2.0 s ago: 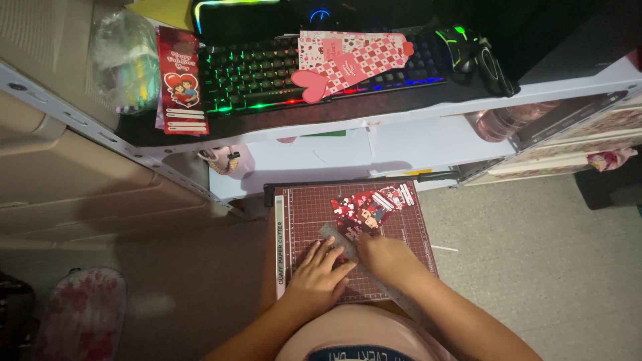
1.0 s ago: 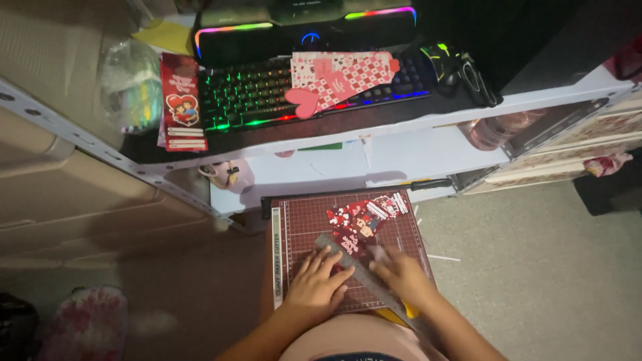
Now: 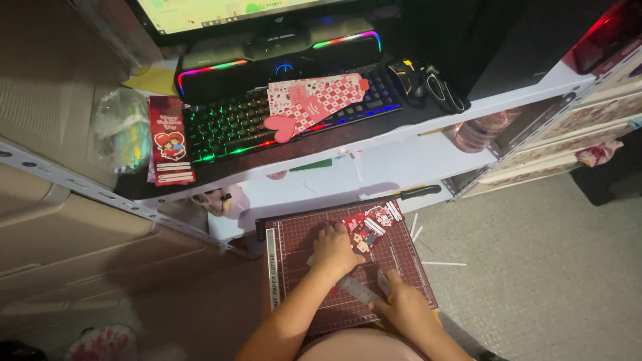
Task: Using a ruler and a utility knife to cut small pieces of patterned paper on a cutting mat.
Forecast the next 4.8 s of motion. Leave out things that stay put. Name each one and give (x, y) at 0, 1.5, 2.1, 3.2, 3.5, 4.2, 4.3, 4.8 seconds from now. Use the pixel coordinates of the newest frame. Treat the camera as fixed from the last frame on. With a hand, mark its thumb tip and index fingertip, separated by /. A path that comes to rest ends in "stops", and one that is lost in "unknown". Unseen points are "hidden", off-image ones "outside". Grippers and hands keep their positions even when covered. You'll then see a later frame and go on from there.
steel ruler: (363, 293) (358, 302) (358, 301) (356, 298) (356, 299) (374, 277) stops
yellow utility knife: (387, 287) (379, 289) (379, 288) (380, 293) (380, 295) (399, 280) stops
dark red Valentine card with standing couple: (356, 238) (292, 195) (173, 146) (171, 137) stops
red Valentine card with hearts and white-outlined couple: (373, 218) (373, 218) (373, 218) (353, 226) (328, 222) (344, 235) (345, 237) (357, 246)
left hand: (366, 259)/(339, 225) (282, 186)/(298, 187) (174, 125)/(175, 107) (328, 247)/(326, 230) (301, 231)/(306, 220) (326, 262)/(329, 246) (330, 265)/(333, 249) (331, 268)/(338, 261)
right hand: (372, 308)/(385, 278) (369, 313)/(379, 288) (368, 310)/(376, 274) (368, 314)/(376, 282) (368, 314)/(377, 292) (380, 287)/(392, 283) (378, 286)/(391, 282) (378, 282)/(390, 277)

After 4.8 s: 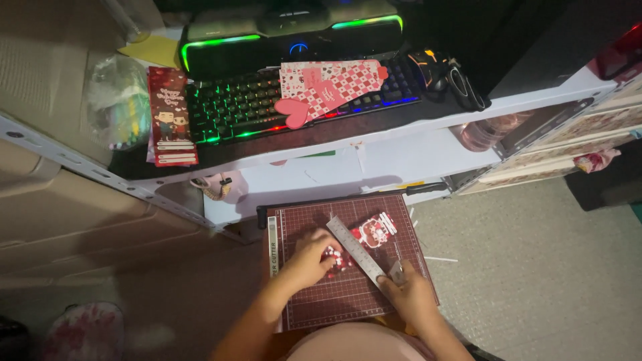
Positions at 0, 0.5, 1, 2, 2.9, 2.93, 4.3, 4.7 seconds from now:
steel ruler: (375, 273) (374, 278) (383, 286) stops
yellow utility knife: (398, 276) (390, 276) (438, 318) (436, 325) stops
left hand: (334, 264)/(341, 258) (357, 273)/(350, 241) (355, 267)/(350, 242) (359, 261)/(346, 237) (358, 260)/(350, 241) stops
right hand: (380, 280)/(392, 275) (375, 280)/(387, 274) (421, 322)/(425, 321) (416, 328)/(420, 317) (417, 329)/(420, 318) (417, 329)/(420, 318) (417, 329)/(418, 309) (417, 329)/(414, 313)

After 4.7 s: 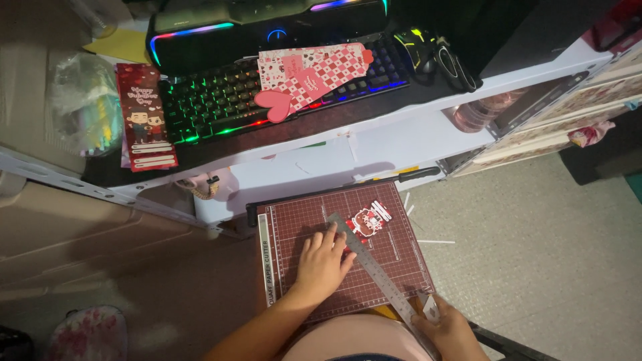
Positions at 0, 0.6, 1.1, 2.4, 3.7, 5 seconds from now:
yellow utility knife: (431, 310) (431, 309) (431, 309) (395, 259) (355, 225) (404, 233)
right hand: (414, 318)/(412, 301) (413, 317)/(412, 299) (415, 318)/(413, 298) (370, 231)/(369, 239) (357, 227)/(364, 230) (374, 222)/(396, 215)

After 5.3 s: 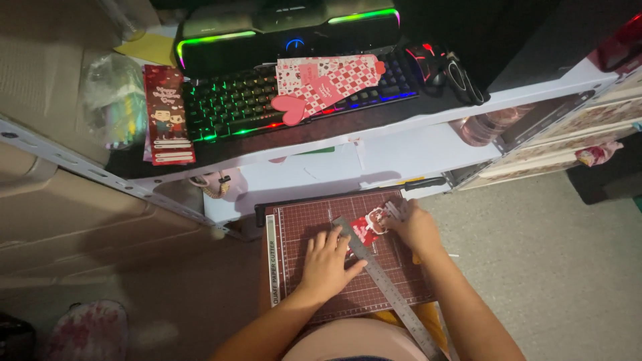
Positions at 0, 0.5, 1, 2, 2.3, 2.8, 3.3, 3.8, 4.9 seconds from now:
yellow utility knife: (408, 229) (401, 218) stops
right hand: (383, 223)/(405, 211) (370, 228)/(394, 210) (369, 232)/(388, 217) (370, 232)/(392, 218) stops

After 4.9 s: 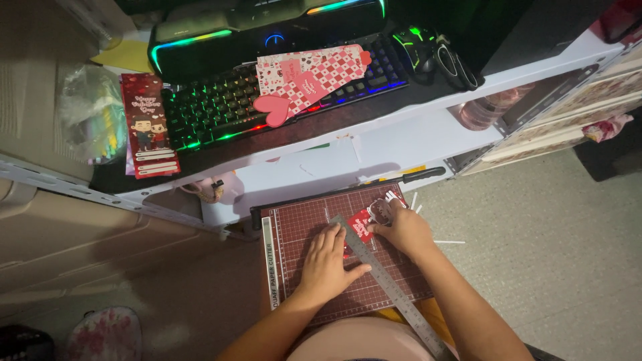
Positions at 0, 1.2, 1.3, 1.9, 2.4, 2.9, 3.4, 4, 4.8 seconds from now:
steel ruler: (386, 282) (386, 281) (386, 281) (385, 282) (386, 283) (387, 283) (383, 281) (380, 273) (363, 272)
yellow utility knife: (396, 213) (388, 248) (387, 248) (383, 247) (379, 245) (374, 243) (395, 253) (403, 270) (380, 265)
red Valentine card with hearts and white-outlined couple: (363, 223) (367, 217) (367, 217) (368, 218) (364, 221) (366, 222) (366, 223) (330, 201) (323, 214)
left hand: (371, 267)/(343, 228) (370, 267)/(343, 229) (370, 267)/(342, 229) (370, 270)/(344, 235) (369, 270)/(345, 238) (366, 271)/(346, 235) (366, 264)/(344, 228) (307, 223)/(296, 192) (301, 198)/(302, 191)
right hand: (368, 229)/(390, 215) (354, 223)/(365, 233) (354, 223)/(364, 232) (359, 228)/(364, 231) (363, 237)/(368, 238) (371, 247)/(377, 248) (372, 275)/(392, 249) (382, 282)/(405, 272) (366, 283)/(380, 256)

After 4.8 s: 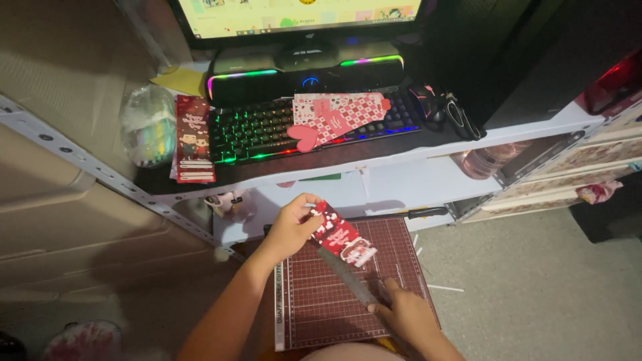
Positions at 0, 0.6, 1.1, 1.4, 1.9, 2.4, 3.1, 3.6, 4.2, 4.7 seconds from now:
steel ruler: (368, 299) (351, 290) (352, 288) (351, 292) (372, 298) (437, 312) (392, 294) (416, 280) (385, 303) (385, 301)
yellow utility knife: (385, 294) (365, 284) (365, 286) (368, 291) (415, 327) (489, 353) (438, 341) (463, 338) (432, 349) (432, 349)
red Valentine card with hearts and white-outlined couple: (339, 235) (191, 127) (200, 134) stops
pink checkered card with heart: (337, 121) (337, 121) (347, 119) (334, 123) (355, 248) (361, 247) (369, 251) stops
left hand: (322, 216)/(323, 210) (176, 84)/(163, 70) (321, 160)/(315, 142) (305, 154)/(312, 145) (337, 262)/(342, 257) (337, 273)/(347, 262) (357, 283)/(359, 275) (359, 274)/(354, 244) (359, 274)/(356, 249) (361, 272)/(356, 250)
right hand: (371, 309)/(385, 285) (359, 303)/(368, 278) (358, 303)/(357, 274) (362, 317)/(363, 278) (395, 342)/(417, 316) outside/(490, 356) (422, 352)/(435, 339) (443, 344)/(456, 343) (415, 359)/(423, 335) (416, 358)/(424, 338)

